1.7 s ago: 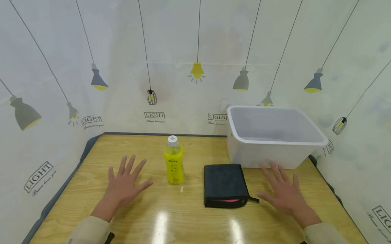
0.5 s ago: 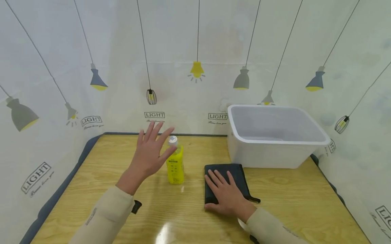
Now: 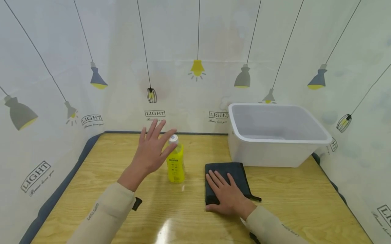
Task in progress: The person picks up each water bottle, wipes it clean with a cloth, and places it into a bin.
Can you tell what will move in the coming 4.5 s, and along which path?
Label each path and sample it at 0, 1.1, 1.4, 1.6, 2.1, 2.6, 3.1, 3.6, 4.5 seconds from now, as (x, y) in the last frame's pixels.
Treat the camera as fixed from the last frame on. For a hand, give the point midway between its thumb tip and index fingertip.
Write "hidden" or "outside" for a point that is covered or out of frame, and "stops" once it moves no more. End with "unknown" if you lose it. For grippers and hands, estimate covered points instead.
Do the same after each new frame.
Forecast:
dark cloth with pink lining: (227, 183) (226, 183) (225, 182) (224, 179) (212, 173) (199, 166) (193, 160) (191, 157) (193, 169)
left hand: (178, 136) (179, 137) (179, 137) (179, 138) (181, 138) (187, 138) stops
right hand: (205, 187) (206, 184) (205, 180) (206, 175) (202, 157) (195, 150) (189, 142) (188, 144) (192, 158)

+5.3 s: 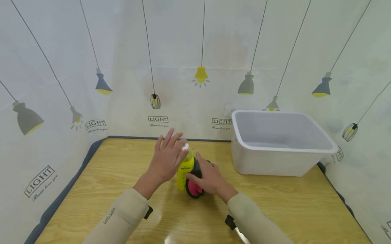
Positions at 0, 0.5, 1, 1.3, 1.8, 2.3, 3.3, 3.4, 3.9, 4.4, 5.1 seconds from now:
dark cloth with pink lining: (196, 178) (196, 178) (203, 178) (201, 179) (197, 168) (191, 162) (207, 172) (207, 172) (193, 167) (187, 160) (205, 172)
right hand: (192, 160) (191, 162) (192, 170) (193, 166) (193, 152) (190, 154) (194, 176) (194, 175) (193, 159) (188, 149) (192, 173)

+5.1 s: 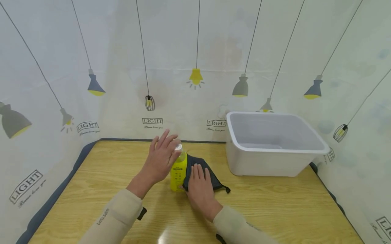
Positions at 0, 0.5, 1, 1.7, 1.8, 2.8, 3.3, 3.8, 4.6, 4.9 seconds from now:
dark cloth with pink lining: (200, 174) (202, 174) (195, 169) (189, 160) (187, 159) (189, 167) (200, 170) (188, 167) (184, 159) (187, 162)
right hand: (188, 174) (190, 177) (194, 164) (189, 151) (188, 150) (186, 165) (188, 173) (188, 158) (185, 152) (188, 159)

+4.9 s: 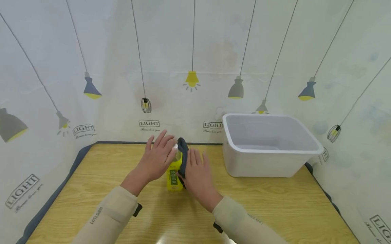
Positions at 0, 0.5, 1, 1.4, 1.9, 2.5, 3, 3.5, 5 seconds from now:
dark cloth with pink lining: (183, 164) (197, 172) (194, 173) (184, 169) (181, 163) (180, 162) (185, 169) (197, 173) (191, 171)
right hand: (184, 161) (186, 175) (184, 171) (184, 160) (180, 152) (181, 154) (183, 166) (187, 177) (189, 165)

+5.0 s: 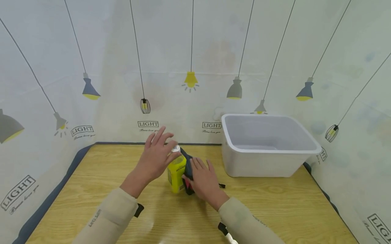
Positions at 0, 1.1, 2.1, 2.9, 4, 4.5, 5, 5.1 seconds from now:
dark cloth with pink lining: (190, 171) (186, 168) (183, 163) (199, 174) (185, 170) (182, 165) stops
right hand: (188, 165) (185, 155) (183, 156) (189, 179) (186, 161) (182, 151) (183, 154) (184, 155)

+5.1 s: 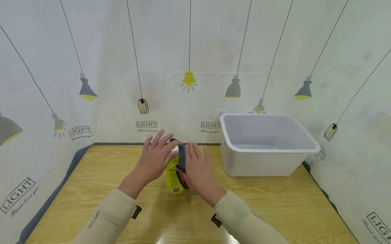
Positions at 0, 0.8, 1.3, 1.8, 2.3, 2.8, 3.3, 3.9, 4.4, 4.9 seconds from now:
dark cloth with pink lining: (182, 165) (194, 174) (198, 174) (186, 172) (182, 168) (180, 165) (181, 164) (185, 169) (191, 173) (198, 174)
right hand: (182, 155) (185, 172) (185, 177) (184, 165) (183, 155) (180, 153) (181, 155) (185, 161) (184, 170) (187, 180)

